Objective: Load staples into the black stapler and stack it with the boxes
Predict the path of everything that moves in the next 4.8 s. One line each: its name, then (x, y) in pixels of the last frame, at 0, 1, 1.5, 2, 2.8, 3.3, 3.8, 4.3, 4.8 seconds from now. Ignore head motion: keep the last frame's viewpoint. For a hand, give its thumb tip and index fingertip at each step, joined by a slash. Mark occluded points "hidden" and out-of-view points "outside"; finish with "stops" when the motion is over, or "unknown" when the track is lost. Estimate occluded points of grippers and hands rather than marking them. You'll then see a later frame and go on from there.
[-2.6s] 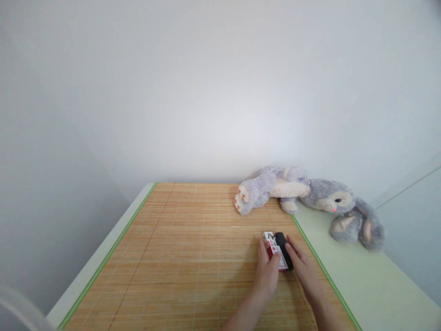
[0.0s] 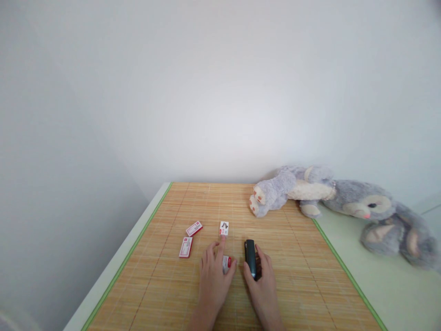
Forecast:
black stapler: (250, 258) (227, 255) (236, 254) stops
red and white staple box with grey picture: (227, 264) (226, 288) (226, 288) (233, 282) (223, 283) (219, 282) (219, 284) (217, 283) (230, 283)
left hand: (231, 260)/(225, 240) (224, 288)/(220, 260) (218, 298)/(216, 271) (231, 297)/(229, 280) (219, 295)/(217, 266) (218, 295)/(216, 265) (219, 295)/(219, 279) (219, 294)/(219, 280) (224, 296)/(224, 278)
right hand: (248, 263)/(255, 247) (243, 253)/(239, 242) (262, 266)/(261, 261) (241, 284)/(242, 288) (226, 268)/(224, 257) (216, 255)/(215, 257) (227, 285)/(222, 287) (223, 284)/(221, 285) (242, 294)/(238, 283)

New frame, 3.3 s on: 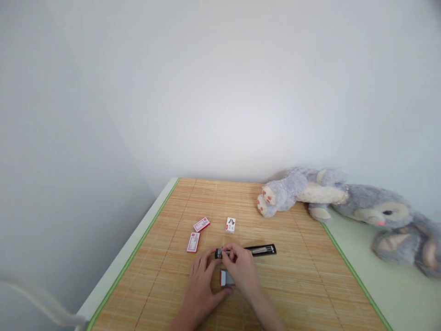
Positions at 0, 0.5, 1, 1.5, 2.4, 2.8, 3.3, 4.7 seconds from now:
black stapler: (246, 251) (246, 251) (246, 251) (246, 251) (239, 252) (228, 250) (245, 247) (259, 271)
red and white staple box with grey picture: (227, 279) (227, 280) (225, 279) (238, 280) (236, 280) (236, 280) (238, 289) (251, 280)
left hand: (226, 291)/(225, 261) (227, 291)/(227, 276) (227, 290)/(227, 276) (232, 292)/(233, 275) (239, 282)/(233, 257) (241, 285)/(234, 261) (233, 306)/(235, 297) (256, 299)/(257, 271)
right hand: (225, 252)/(224, 254) (235, 282)/(230, 283) (231, 281)/(229, 281) (250, 292)/(246, 281) (258, 252)/(256, 250) (229, 254)/(230, 253) (246, 252)/(247, 245) (257, 265)/(257, 261)

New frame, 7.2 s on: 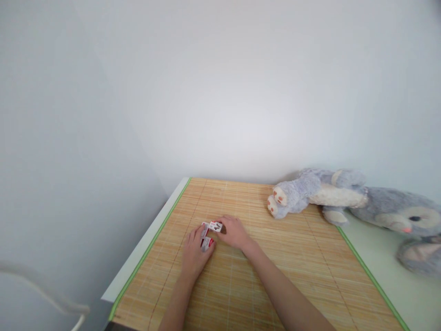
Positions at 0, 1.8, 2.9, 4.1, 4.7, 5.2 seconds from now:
left hand: (212, 242)/(207, 225) (200, 230)/(207, 221) (200, 230)/(204, 220) (253, 264)/(249, 241) stops
right hand: (219, 233)/(215, 223) (211, 254)/(212, 238) (212, 254)/(214, 237) unknown

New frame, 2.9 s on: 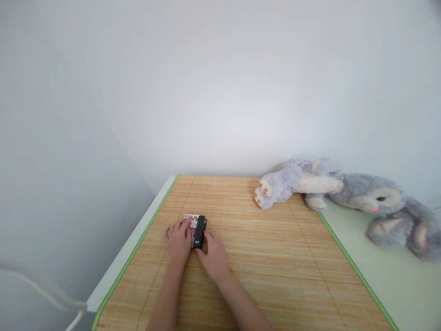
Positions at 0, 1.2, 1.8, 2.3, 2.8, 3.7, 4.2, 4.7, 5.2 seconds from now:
left hand: (187, 227)/(191, 217) (241, 254)/(236, 233) (241, 254)/(236, 233) (241, 253)/(236, 232) (241, 254)/(236, 233) (241, 254)/(236, 233) (241, 254)/(237, 232) (241, 254)/(238, 233) (240, 259)/(238, 237)

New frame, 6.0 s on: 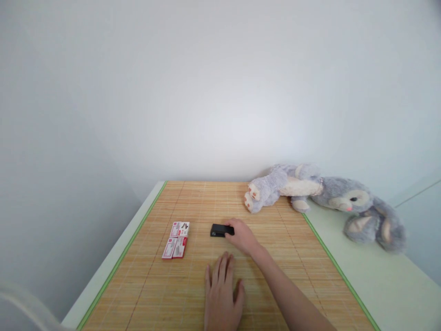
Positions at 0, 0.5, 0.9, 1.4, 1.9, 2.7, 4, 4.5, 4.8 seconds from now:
black stapler: (222, 231) (226, 231) (243, 231) (245, 233) (245, 233) (245, 233) (245, 233) (246, 237) (248, 241)
red and white staple box with grey picture: (180, 247) (180, 247) (180, 247) (181, 245) (236, 261) (232, 260) (240, 260) stops
left hand: (236, 282)/(234, 257) (233, 258)/(230, 238) (231, 256)/(230, 236) (187, 255)/(185, 243) (233, 270)/(234, 247) (225, 269)/(226, 256) (233, 264)/(231, 250) (228, 247)/(228, 236) (228, 252)/(229, 241)
right hand: (228, 235)/(223, 227) (228, 236)/(224, 232) (265, 228)/(261, 221) (274, 254)/(271, 244) (248, 259)/(244, 267) (237, 258)/(234, 258) (243, 266)/(239, 254) (236, 242)/(234, 240) (233, 243)/(232, 243)

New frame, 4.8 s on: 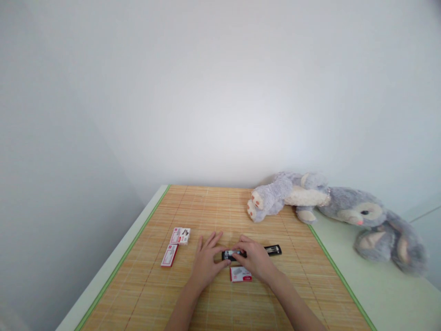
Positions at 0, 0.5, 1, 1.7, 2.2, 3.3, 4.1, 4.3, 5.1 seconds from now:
black stapler: (250, 253) (251, 253) (250, 253) (233, 252) (234, 251) (247, 266) stops
red and white staple box with grey picture: (241, 274) (241, 274) (241, 274) (241, 274) (241, 274) (224, 269) (234, 272) stops
red-bordered staple box: (169, 255) (169, 255) (169, 255) (169, 255) (169, 255) (169, 255) (169, 255) (169, 255) (229, 271)
left hand: (229, 263)/(230, 251) (229, 263)/(230, 251) (229, 262)/(230, 251) (229, 263)/(229, 251) (218, 271)/(228, 259) (231, 278)/(221, 271) (235, 291)/(240, 259) (221, 267)/(219, 245) (239, 283)/(230, 252)
right hand: (235, 254)/(233, 254) (239, 256)/(238, 256) (269, 261)/(262, 240) (238, 255)/(239, 252) (237, 257)/(237, 250) (243, 257)/(244, 249) (241, 256)/(241, 249) (245, 255)/(246, 243) (247, 255)/(245, 245)

